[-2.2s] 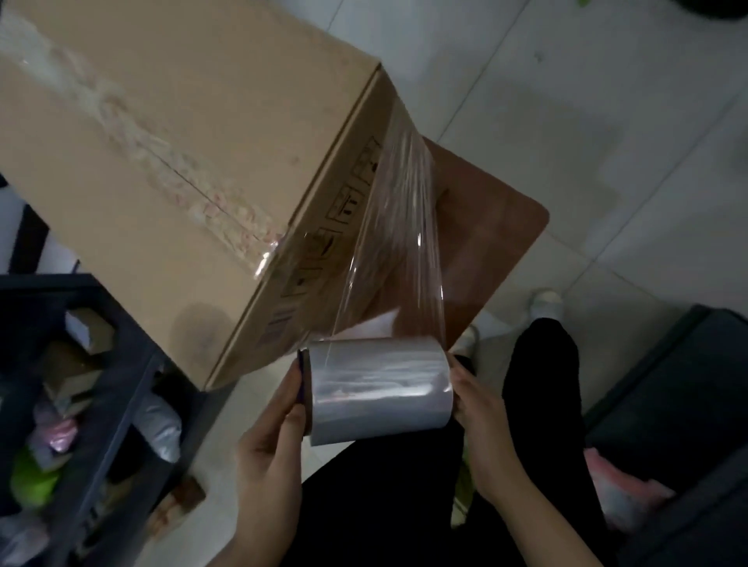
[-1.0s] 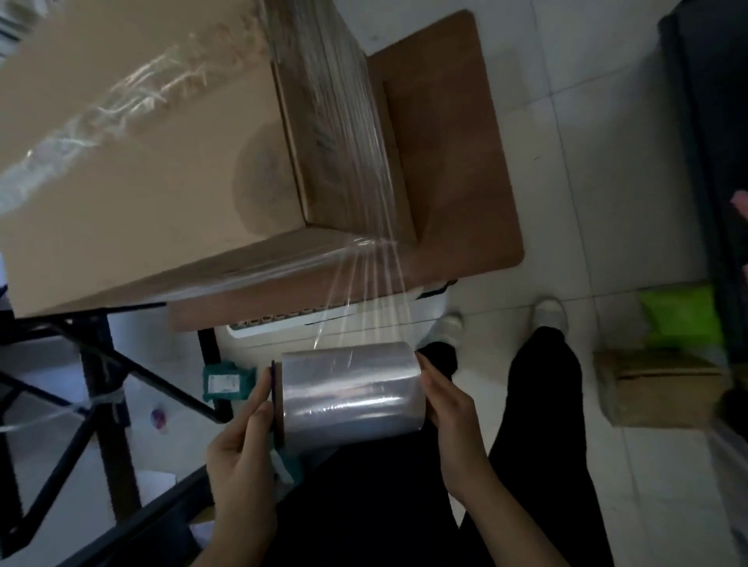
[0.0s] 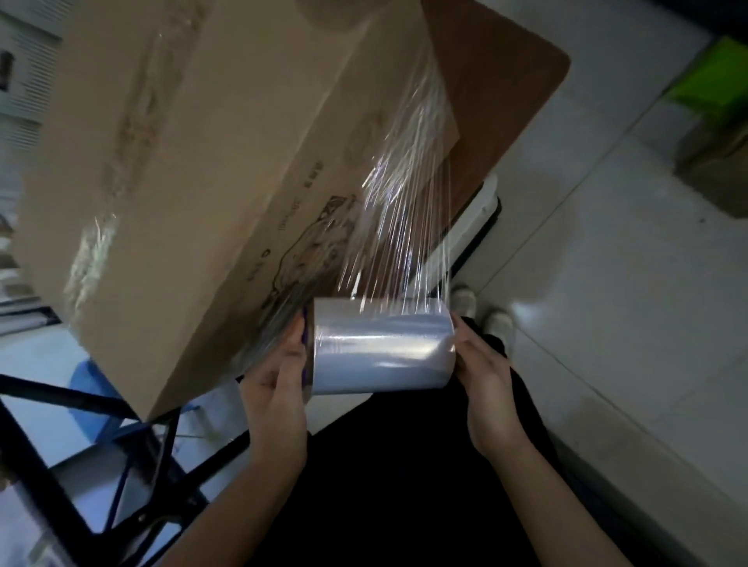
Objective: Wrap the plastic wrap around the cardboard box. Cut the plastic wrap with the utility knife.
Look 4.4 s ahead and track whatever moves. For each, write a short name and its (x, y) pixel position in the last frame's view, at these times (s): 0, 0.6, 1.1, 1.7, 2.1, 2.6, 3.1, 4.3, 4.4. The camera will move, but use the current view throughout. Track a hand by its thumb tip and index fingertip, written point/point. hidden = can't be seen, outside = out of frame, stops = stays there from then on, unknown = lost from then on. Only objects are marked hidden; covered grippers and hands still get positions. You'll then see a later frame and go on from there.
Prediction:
roll of clear plastic wrap: (381, 346) (321, 432) (251, 464) (164, 448) (123, 391) (106, 342) (144, 299) stops
yellow and black utility knife: hidden (258, 349) (258, 349) (258, 349) (258, 349) (258, 349) (258, 349) (180, 403) (134, 374)
left hand: (297, 341)/(306, 322) (250, 432)/(260, 395) (188, 453)/(200, 427) (100, 433)/(127, 406) (74, 362)/(101, 347) (72, 308)/(78, 317) (116, 279)/(127, 268) (135, 263)/(138, 262) (136, 262)/(141, 258)
right hand: (454, 335)/(441, 312) (389, 428)/(380, 410) (318, 466)/(312, 451) (225, 456)/(229, 440) (162, 420)/(183, 400) (148, 369)/(154, 361) (178, 331)/(189, 320) (171, 393)/(188, 393) (133, 363)/(148, 365)

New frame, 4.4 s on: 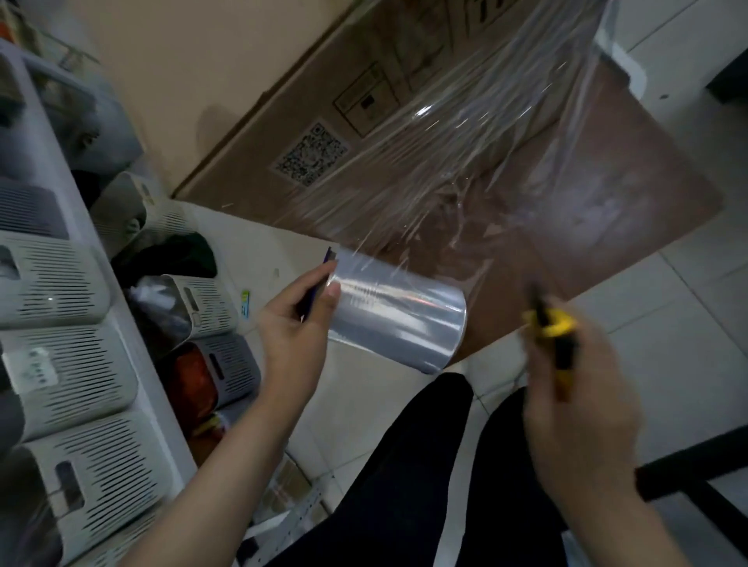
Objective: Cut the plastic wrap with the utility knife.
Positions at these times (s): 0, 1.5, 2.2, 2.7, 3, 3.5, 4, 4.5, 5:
yellow and black utility knife: (556, 341) (523, 351) (586, 268) (579, 269) (579, 269) (579, 269) (579, 269) (579, 269) (571, 264)
left hand: (335, 283)/(334, 258) (334, 301)/(338, 305) stops
right hand: (526, 336)/(541, 303) (514, 355)/(520, 348) (578, 266)/(588, 220) (449, 292)/(455, 281) (461, 280)/(468, 281) (481, 324)/(456, 275) (417, 289)/(423, 282) (433, 275)/(439, 271) (560, 300)/(590, 237)

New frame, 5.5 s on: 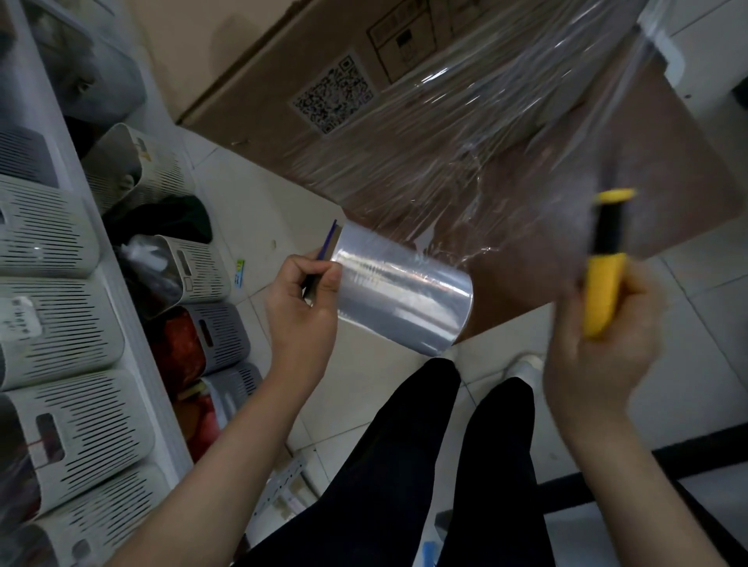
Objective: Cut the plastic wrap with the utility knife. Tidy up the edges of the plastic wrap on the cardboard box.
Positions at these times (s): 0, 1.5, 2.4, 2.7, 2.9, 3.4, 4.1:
roll of clear plastic wrap: (401, 289) (379, 288) (451, 288) (426, 299) (462, 274) stops
yellow and black utility knife: (604, 275) (537, 333) (621, 229) stops
left hand: (334, 265)/(335, 269) (334, 287)/(336, 292) (483, 344)/(499, 341) (455, 350)/(477, 340) (506, 328)/(543, 333) (505, 296)/(499, 247) (509, 198)/(494, 211)
right hand: (570, 271)/(595, 258) (528, 357)/(550, 328) (636, 192)/(747, 182) (717, 133)/(725, 131) (672, 151)/(669, 150) (616, 181)/(586, 185) (599, 208)/(557, 235)

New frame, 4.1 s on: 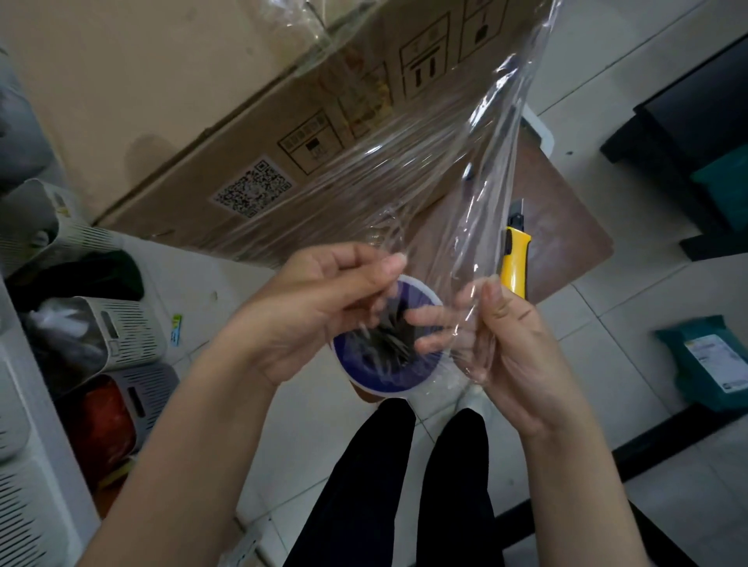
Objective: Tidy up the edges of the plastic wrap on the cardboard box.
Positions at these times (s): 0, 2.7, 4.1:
left hand: (412, 273)/(404, 281) (164, 216)/(90, 150) (156, 217)/(47, 122)
right hand: (487, 274)/(457, 300) (224, 285)/(193, 265) (346, 270)/(356, 278)

